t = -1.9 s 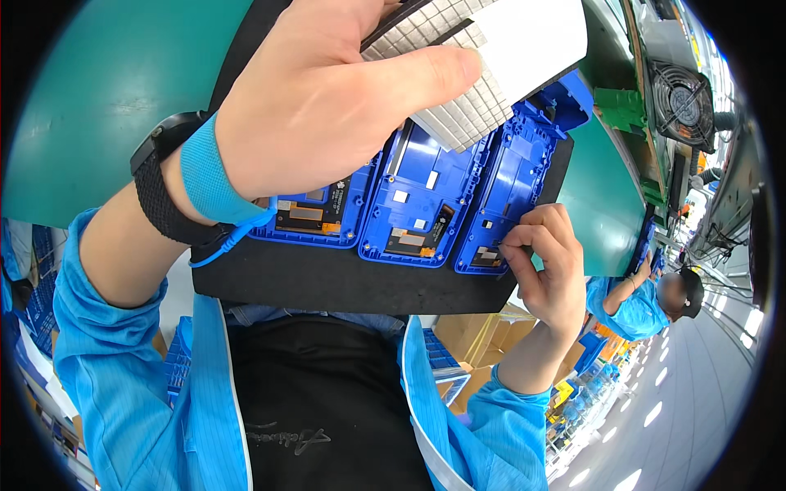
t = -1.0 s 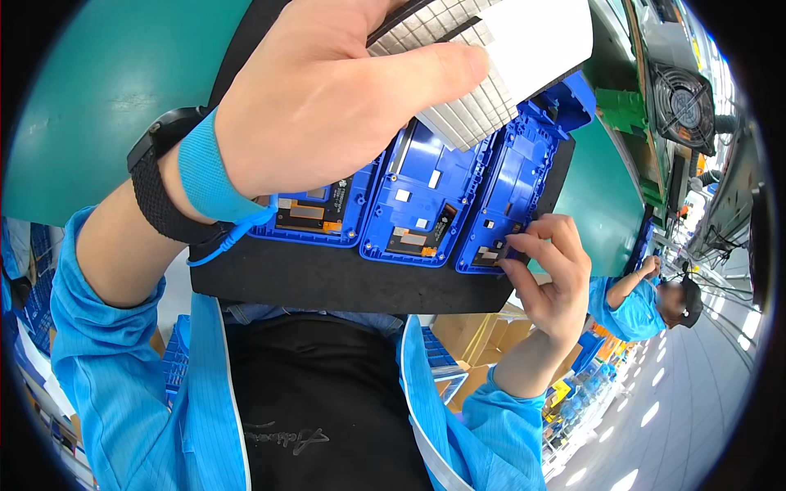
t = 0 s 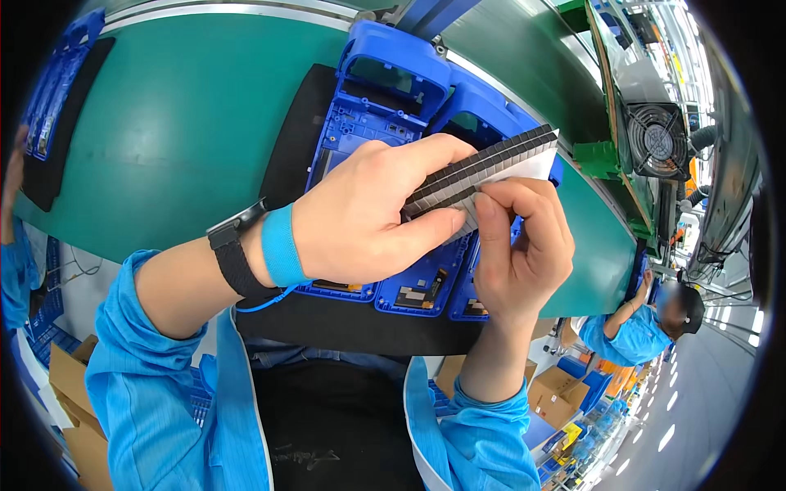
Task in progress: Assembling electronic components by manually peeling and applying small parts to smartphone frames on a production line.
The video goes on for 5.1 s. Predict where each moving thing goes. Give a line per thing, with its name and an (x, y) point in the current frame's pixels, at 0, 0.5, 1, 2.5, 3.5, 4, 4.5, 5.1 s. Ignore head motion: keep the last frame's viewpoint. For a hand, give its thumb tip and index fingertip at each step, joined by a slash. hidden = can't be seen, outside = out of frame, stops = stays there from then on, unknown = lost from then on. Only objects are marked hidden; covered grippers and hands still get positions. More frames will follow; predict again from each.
stack of gray foam pad sheets on white backing: (489, 172) (496, 176) (463, 109) (476, 117) (467, 125) (462, 129) (472, 128) (492, 162)
left hand: (449, 217)/(472, 167) (452, 217)/(483, 160) (453, 141)/(454, 99) (459, 143)/(457, 114) unknown
right hand: (480, 194)/(488, 191) (479, 196)/(485, 200) (450, 261)/(448, 262) (453, 263)/(454, 264) (447, 274)/(452, 269) (444, 283)/(462, 263) (432, 304)/(477, 244) (481, 187)/(487, 192)

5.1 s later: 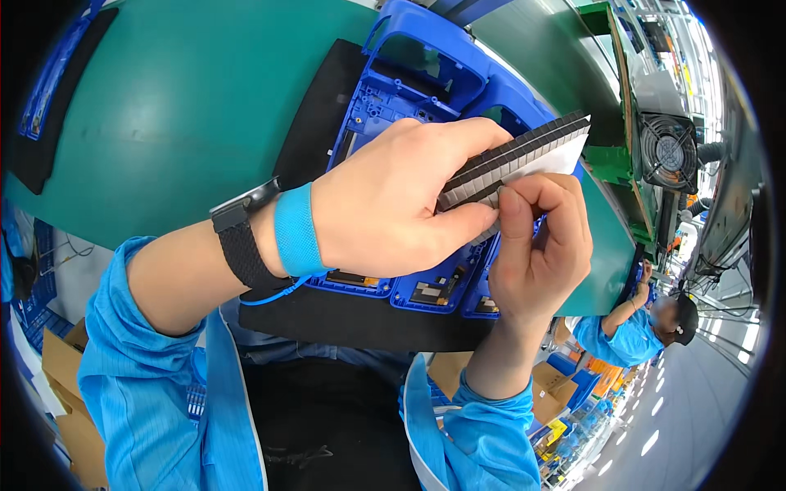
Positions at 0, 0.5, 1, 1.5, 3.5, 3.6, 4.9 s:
stack of gray foam pad sheets on white backing: (522, 160) (519, 86) (528, 117) (530, 131) (536, 40) (536, 39) (484, 18)
left hand: (474, 214)/(509, 162) (477, 133)/(493, 77) (476, 168)/(499, 119) (478, 186)/(512, 136) (520, 32)/(518, 37) (517, 30)/(515, 35) (467, 7)/outside
right hand: (508, 185)/(514, 190) (519, 196)/(516, 207) (525, 152)/(524, 153) (506, 160)/(520, 158) (464, 209)/(468, 210) (462, 213)/(467, 212) (549, 291)/(552, 279)

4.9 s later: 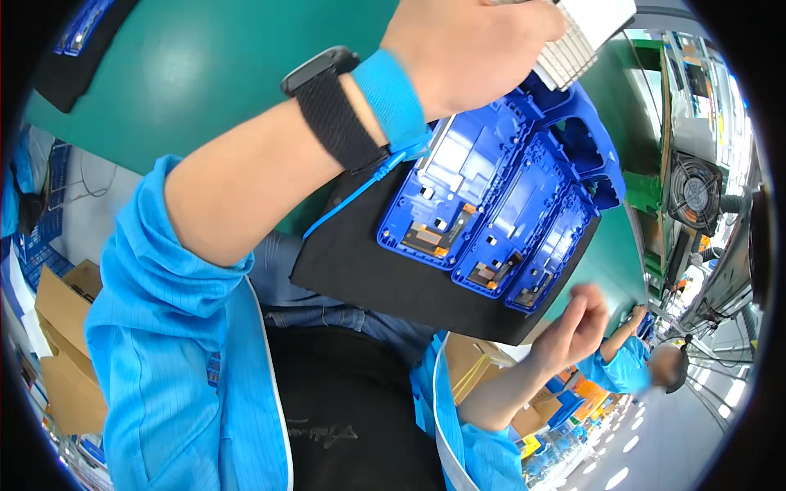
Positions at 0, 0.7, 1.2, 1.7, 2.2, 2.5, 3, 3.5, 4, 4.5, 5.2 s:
stack of gray foam pad sheets on white backing: (583, 31) (536, 16) (468, 104) (509, 159) (508, 161) (539, 157) (572, 224) (572, 245) (605, 219) (558, 134) (551, 145)
black foam tray with three blue housings: (497, 215) (464, 207) (522, 261) (566, 290) (596, 301) (598, 288) (641, 316) stops
left hand: (573, 16)/(570, 9) (492, 8)/outside (429, 129)/(444, 69) (481, 177)/(491, 127) (481, 175)/(489, 127) (509, 176)/(521, 132) (545, 243)/(558, 199) (536, 279)/(567, 235) (546, 224)/(599, 197) (534, 152)/(547, 104) (550, 160)/(554, 117)
right hand: (572, 307)/(575, 296) (403, 318)/(393, 302) (482, 348)/(495, 326) (563, 340)/(562, 325) (553, 339)/(549, 331) (567, 336)/(564, 334) (569, 315)/(576, 313) (540, 259)/(559, 261) (567, 269)/(574, 275) (547, 256)/(551, 256) (543, 260)/(549, 257)

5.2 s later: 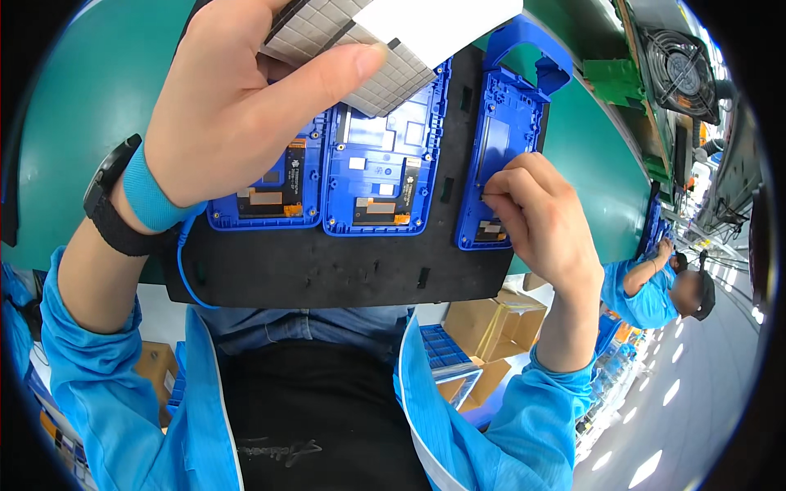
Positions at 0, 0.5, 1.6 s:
stack of gray foam pad sheets on white backing: (381, 37) (374, 52) (387, 56)
right hand: (496, 198)/(499, 193) (511, 210)/(517, 207) (508, 214)/(519, 204)

